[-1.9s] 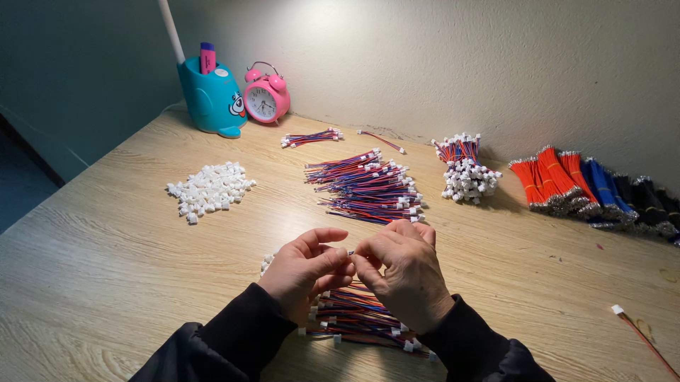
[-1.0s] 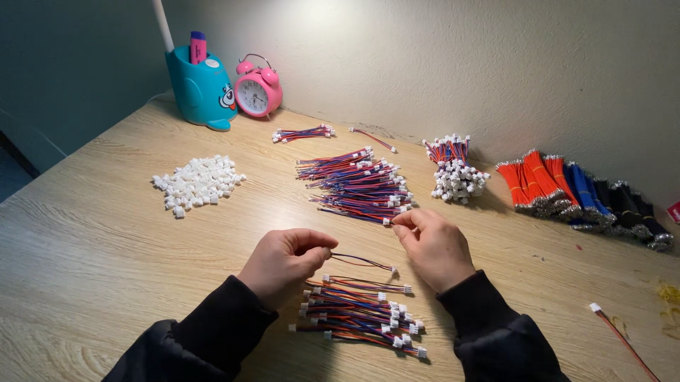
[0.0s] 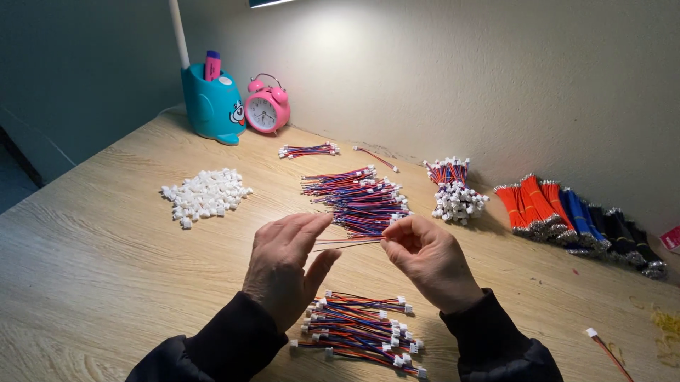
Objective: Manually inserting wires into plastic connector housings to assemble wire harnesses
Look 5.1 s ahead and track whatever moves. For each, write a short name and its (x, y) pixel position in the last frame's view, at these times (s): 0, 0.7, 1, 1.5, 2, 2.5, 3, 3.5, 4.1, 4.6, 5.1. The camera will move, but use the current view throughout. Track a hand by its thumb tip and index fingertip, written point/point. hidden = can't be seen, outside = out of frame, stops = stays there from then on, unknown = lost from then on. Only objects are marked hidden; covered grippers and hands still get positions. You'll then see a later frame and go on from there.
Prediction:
red, blue and black wire harness: (353, 243) (358, 248) (354, 262) (350, 262) (358, 259) (348, 265) (348, 263) (348, 265) (348, 273) stops
left hand: (338, 249)/(331, 219) (321, 252)/(324, 258) (332, 262)/(332, 268) (334, 263)/(333, 263) (338, 257)/(336, 262) (337, 261)/(339, 266) (330, 256)/(334, 255) (336, 263)/(337, 266) (283, 246)/(281, 240) (286, 274)/(285, 270) (313, 267)/(310, 267)
right hand: (382, 244)/(384, 237) (393, 245)/(393, 240) (357, 262)/(356, 253) (354, 266)/(357, 277) (355, 267)/(358, 249) (348, 268)/(346, 274) (352, 266)/(355, 275) (349, 268)/(352, 275) (350, 272)/(356, 281) stops

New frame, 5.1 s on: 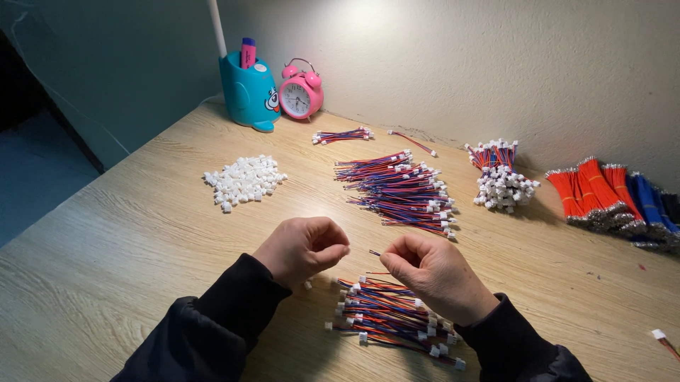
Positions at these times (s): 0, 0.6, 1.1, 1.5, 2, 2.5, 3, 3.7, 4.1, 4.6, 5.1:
red, blue and black wire harness: (380, 256) (380, 255) (380, 255) (380, 258) (377, 255) (379, 253) (381, 253) (397, 256) (403, 281) stops
small white connector housing: (346, 248) (367, 251) (369, 252) (370, 255) (371, 255) (369, 250) (371, 251) hidden hidden hidden hidden
left hand: (348, 251)/(345, 250) (364, 250)/(366, 242) (364, 254)/(369, 246) (367, 254)/(370, 250) (370, 252)/(373, 249) (364, 246)/(368, 244) (368, 249)/(371, 246) (371, 250)/(376, 247) (372, 267)/(375, 265) (370, 260)/(374, 258) (371, 237)/(370, 216)
right hand: (383, 257)/(389, 269) (386, 256)/(393, 268) (386, 256)/(392, 268) (384, 260)/(391, 272) (381, 256)/(384, 268) (380, 258)/(382, 263) (384, 257)/(391, 261) (410, 232)/(412, 234) (444, 237)/(443, 232) (441, 230)/(439, 225) (431, 225)/(433, 212)

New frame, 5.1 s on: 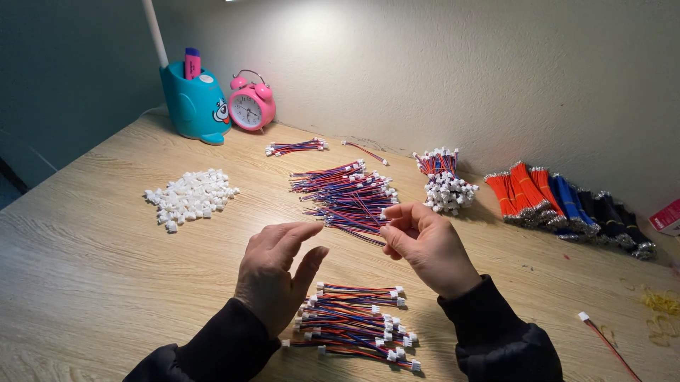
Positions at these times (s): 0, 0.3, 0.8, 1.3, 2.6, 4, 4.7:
red, blue and black wire harness: (356, 225) (338, 260) (352, 254) (340, 257) (333, 261) (336, 263) (336, 267)
left hand: (322, 248)/(320, 227) (340, 263)/(339, 253) (313, 253)/(316, 259) (324, 260)/(326, 262) (277, 260)/(270, 255) (319, 260)/(326, 256) (321, 263)/(325, 258)
right hand: (382, 231)/(383, 218) (346, 265)/(344, 243) (385, 249)/(382, 227) (346, 258)/(350, 268) (337, 265)/(339, 272) (343, 265)/(346, 278) (341, 267)/(346, 281)

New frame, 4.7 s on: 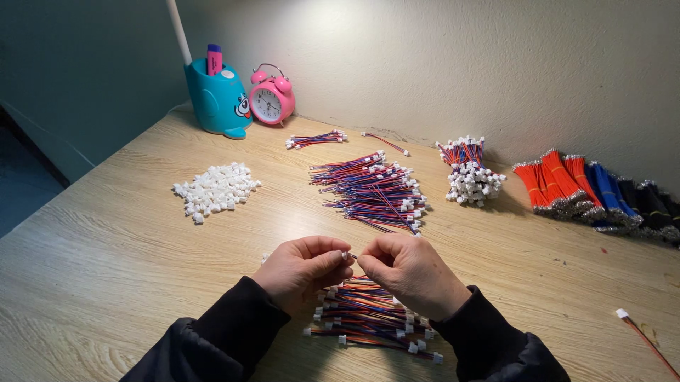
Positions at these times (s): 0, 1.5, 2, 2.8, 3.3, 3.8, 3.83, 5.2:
right hand: (362, 258)/(367, 272) (362, 260)/(365, 270) (359, 258)/(362, 272) (358, 257)/(359, 268) (359, 255)/(364, 267) (349, 260)/(353, 260) (349, 259)/(353, 259) (351, 250)/(360, 259)

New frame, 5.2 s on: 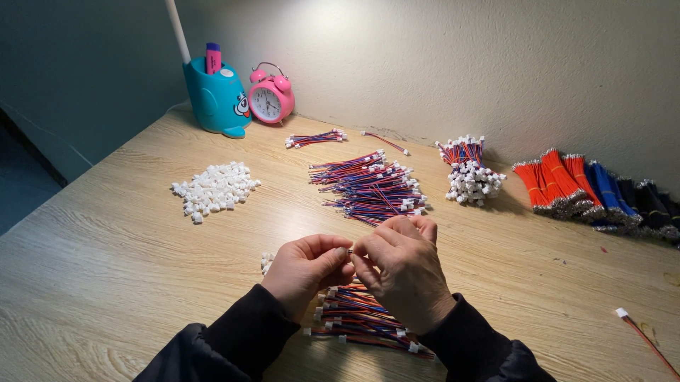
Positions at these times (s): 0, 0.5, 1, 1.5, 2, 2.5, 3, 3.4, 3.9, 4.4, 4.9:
red, blue and black wire harness: (354, 253) (380, 262) (375, 278) (375, 278) (375, 278) (375, 278) (375, 278) (375, 278) hidden hidden hidden
red, blue and black wire harness: hidden hidden (385, 224) (377, 217) (363, 251) (370, 250) (357, 249) (355, 247) (354, 255) stops
small white connector housing: (350, 251) (347, 260) (345, 269) (342, 278) (342, 278) (342, 278) (342, 278) (342, 278) hidden hidden hidden
left hand: (347, 251)/(348, 247) (346, 259)/(351, 251) (347, 264)/(352, 264) (346, 240)/(341, 214) (355, 257)/(356, 258) (336, 249)/(338, 253) (336, 242)/(341, 243) (343, 249)/(344, 252) (346, 252)/(348, 256) (321, 236)/(325, 230) (309, 259)/(302, 256)
right hand: (350, 250)/(360, 260) (413, 216)/(412, 217) (409, 232)/(417, 235) (395, 229)/(402, 212) (357, 263)/(359, 231) (386, 239)/(387, 224) (363, 250)/(368, 260) (360, 250)/(359, 256) (357, 256)/(359, 265) (361, 255)/(366, 265) (364, 260)/(367, 269)

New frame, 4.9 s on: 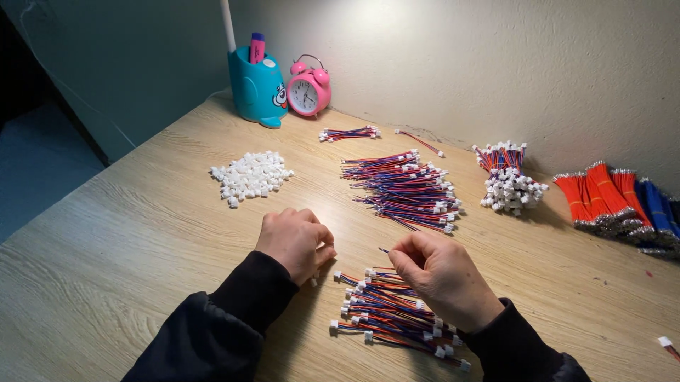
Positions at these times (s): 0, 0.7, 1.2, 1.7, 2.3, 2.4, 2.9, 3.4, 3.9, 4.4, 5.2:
small white connector housing: hidden (369, 243) (372, 248) (375, 252) (376, 256) (376, 253) (380, 252) (379, 252) (380, 251) (376, 246) (372, 244)
left hand: (336, 251)/(329, 247) (365, 239)/(373, 237) (369, 246)/(380, 248) (373, 246)/(383, 252) (373, 249)/(382, 254) (373, 247)/(382, 252) (380, 247)/(382, 256) (376, 246)/(379, 256) (381, 246)/(381, 260) (374, 240)/(375, 248) (367, 238)/(362, 228)
right hand: (395, 256)/(398, 266) (394, 254)/(397, 266) (394, 254)/(397, 271) (392, 256)/(397, 271) (392, 258)/(396, 271) (392, 257)/(394, 269) (392, 254)/(395, 267) (388, 254)/(390, 265) (391, 253)/(391, 266) (386, 254)/(384, 257) (384, 255)/(387, 261)

